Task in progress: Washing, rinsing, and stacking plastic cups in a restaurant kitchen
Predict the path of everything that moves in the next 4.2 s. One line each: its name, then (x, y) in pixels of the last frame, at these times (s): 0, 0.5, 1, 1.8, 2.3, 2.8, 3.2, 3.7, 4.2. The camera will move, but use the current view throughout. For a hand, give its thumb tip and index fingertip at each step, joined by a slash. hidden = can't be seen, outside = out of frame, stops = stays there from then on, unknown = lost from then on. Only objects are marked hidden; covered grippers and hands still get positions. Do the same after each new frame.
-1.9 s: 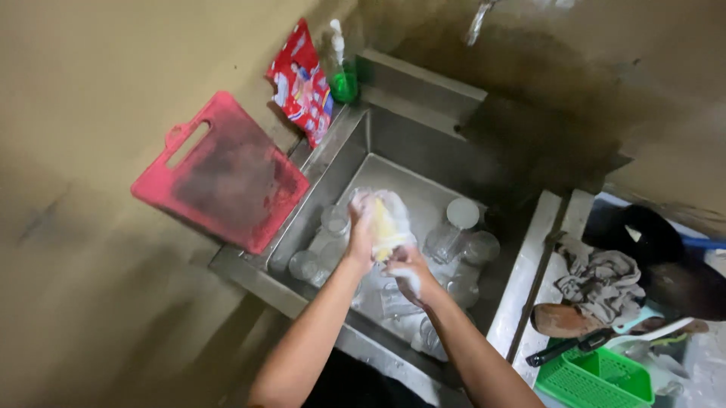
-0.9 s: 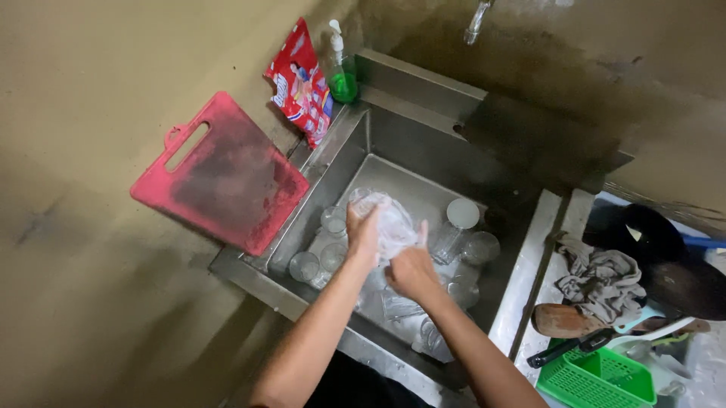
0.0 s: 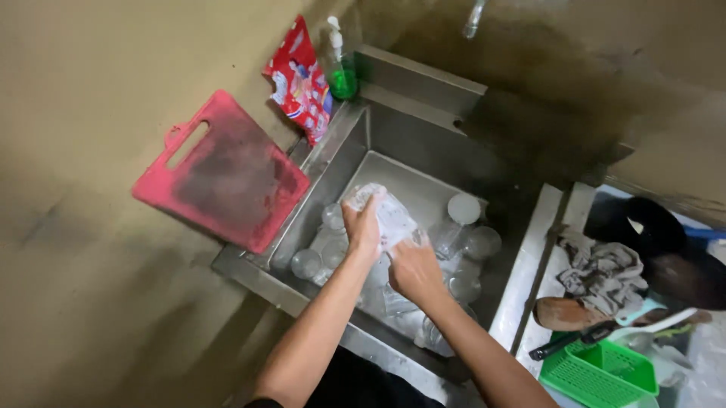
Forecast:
clear ribbed mug with handle: (383, 216) (376, 217) (380, 209) (382, 206) (407, 207) (388, 214) (389, 213) (381, 206) (382, 212)
left hand: (385, 194)/(363, 194) (374, 193)/(351, 194) (378, 196)/(375, 199) (380, 195)/(365, 197) (388, 204)/(376, 196) (391, 197)/(374, 192) (390, 196)/(376, 193) (361, 180)/(381, 176) (363, 180)/(379, 179)
right hand: (386, 264)/(385, 255) (392, 264)/(387, 261) (390, 272)/(382, 251) (394, 256)/(388, 247) (399, 252)/(402, 247) (396, 257)/(392, 250) (400, 252)/(392, 244) (392, 252)/(390, 249) (394, 255)/(389, 246)

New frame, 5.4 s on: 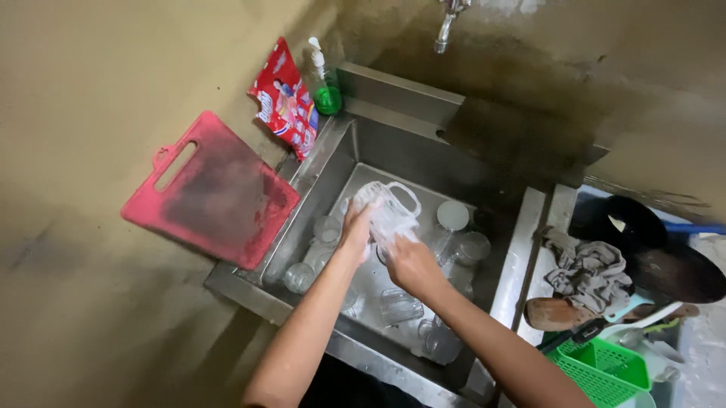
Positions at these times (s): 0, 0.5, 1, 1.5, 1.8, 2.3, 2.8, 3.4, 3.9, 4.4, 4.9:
clear ribbed mug with handle: (387, 212) (386, 207) (386, 218) (387, 216) (384, 209) (379, 208) (376, 205) (376, 210) (393, 284) (369, 198) (388, 252)
soapy yellow sponge: hidden hidden hidden hidden hidden (378, 228) (382, 223) (389, 222) (391, 221) (392, 219) (413, 253)
left hand: (383, 197)/(370, 190) (381, 193)/(368, 190) (387, 199)/(375, 199) (388, 200)/(373, 195) (377, 193)/(363, 191) (351, 197)/(355, 195) (348, 197)/(348, 197) (351, 210)/(355, 207) (400, 301)/(407, 275) (333, 195)/(341, 197) (387, 227)/(388, 237)
right hand: (390, 253)/(388, 247) (386, 247)/(391, 249) (392, 252)/(393, 250) (388, 252)/(391, 251) (390, 249)/(390, 246) (376, 252)/(380, 239) (390, 230)/(381, 224) (409, 217)/(406, 213) (403, 211)/(394, 213) (396, 197)/(388, 196) (404, 215)/(389, 223)

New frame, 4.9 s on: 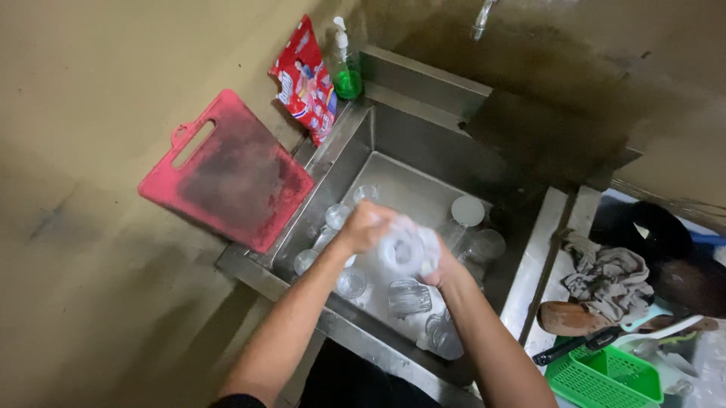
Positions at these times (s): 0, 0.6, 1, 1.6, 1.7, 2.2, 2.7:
clear ribbed mug with handle: (404, 248) (397, 223) (401, 219) (405, 225) (407, 225) (412, 238) (413, 206)
soapy yellow sponge: (428, 249) (416, 219) (420, 209) (432, 188) (436, 186) (440, 181) (441, 211)
left hand: (405, 222)/(405, 232) (386, 193)/(391, 214) (392, 186)/(395, 217) (399, 200)/(413, 198) (404, 203)/(417, 196) (399, 207)/(425, 202) (417, 229)/(396, 186)
right hand: (421, 210)/(404, 217) (402, 220)/(415, 202) (385, 236)/(411, 204) (402, 215)/(420, 187) (411, 208)/(424, 187) (423, 198)/(440, 170) (429, 204)/(442, 191)

